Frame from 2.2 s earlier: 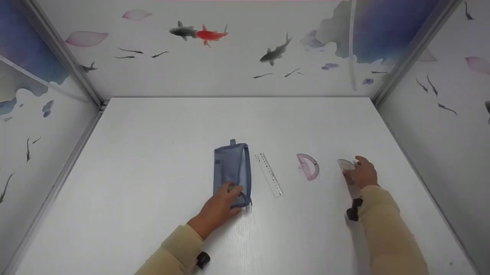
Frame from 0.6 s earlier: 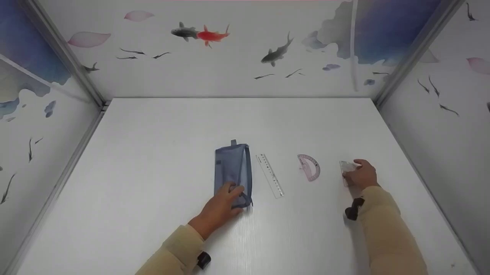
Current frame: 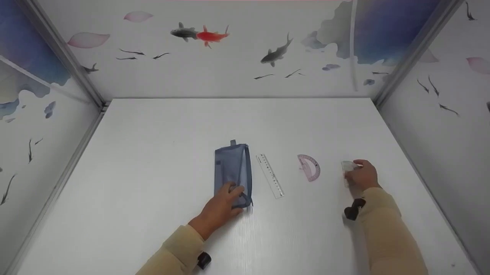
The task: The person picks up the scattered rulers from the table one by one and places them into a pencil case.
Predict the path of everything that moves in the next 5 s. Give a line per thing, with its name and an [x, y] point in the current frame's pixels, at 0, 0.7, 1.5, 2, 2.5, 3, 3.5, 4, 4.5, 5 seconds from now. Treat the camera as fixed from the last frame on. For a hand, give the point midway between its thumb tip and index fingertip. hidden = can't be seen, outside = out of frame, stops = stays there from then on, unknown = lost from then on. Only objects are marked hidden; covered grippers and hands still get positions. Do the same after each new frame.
clear protractor: [348, 170] [349, 169] [346, 163] [340, 158] [329, 156] [314, 154] [298, 156] [285, 157] [275, 157] [265, 160]
right hand: [352, 169] [354, 166] [350, 158] [344, 155] [333, 152] [318, 151] [303, 153] [290, 155] [280, 155] [270, 157]

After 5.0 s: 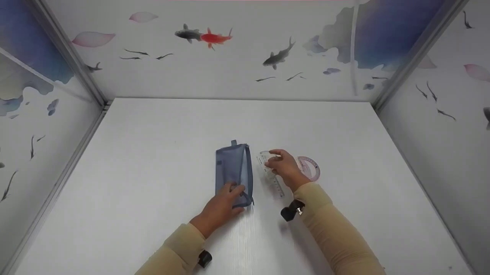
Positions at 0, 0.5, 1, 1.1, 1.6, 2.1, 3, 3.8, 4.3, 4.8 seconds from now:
clear protractor: [266, 161] [257, 164] [250, 166] [249, 166] [246, 168] [246, 168] hidden hidden hidden hidden
right hand: [270, 158] [262, 161] [256, 163] [254, 164] [250, 165] [250, 166] [257, 160] [273, 152] [281, 151] [287, 152]

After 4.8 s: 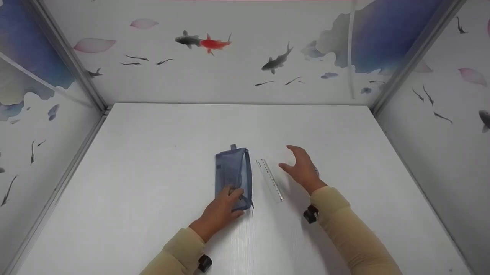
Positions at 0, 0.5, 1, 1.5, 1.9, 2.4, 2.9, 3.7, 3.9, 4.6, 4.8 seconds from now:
pink protractor: [316, 171] [316, 171] [316, 171] [316, 171] [316, 171] [316, 171] [316, 171] [305, 167] stops
right hand: [287, 156] [294, 158] [301, 160] [309, 163] [311, 165] [312, 165] [311, 166] stops

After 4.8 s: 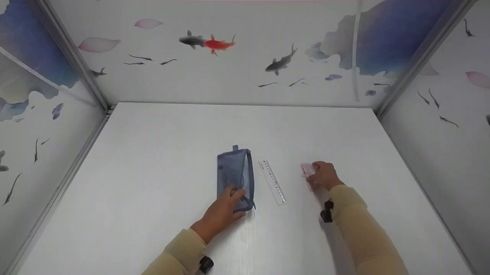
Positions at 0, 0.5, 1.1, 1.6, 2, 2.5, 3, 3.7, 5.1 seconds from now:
pink protractor: [309, 172] [308, 171] [308, 170] [309, 169] [308, 169] [306, 165] [296, 165] [286, 163] [263, 166]
right hand: [313, 172] [313, 170] [314, 169] [315, 168] [313, 166] [311, 162] [301, 161] [290, 159] [267, 164]

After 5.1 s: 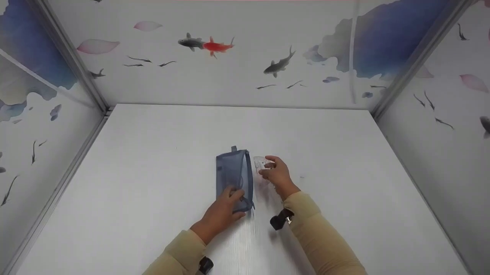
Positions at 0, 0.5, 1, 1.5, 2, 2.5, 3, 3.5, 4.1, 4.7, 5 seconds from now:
pink protractor: [262, 167] [253, 170] [247, 172] [244, 173] [242, 174] [243, 174] hidden hidden hidden hidden hidden
right hand: [266, 165] [257, 168] [251, 171] [248, 173] [247, 175] [248, 175] [250, 172] [254, 169] [261, 172] [268, 176] [270, 178]

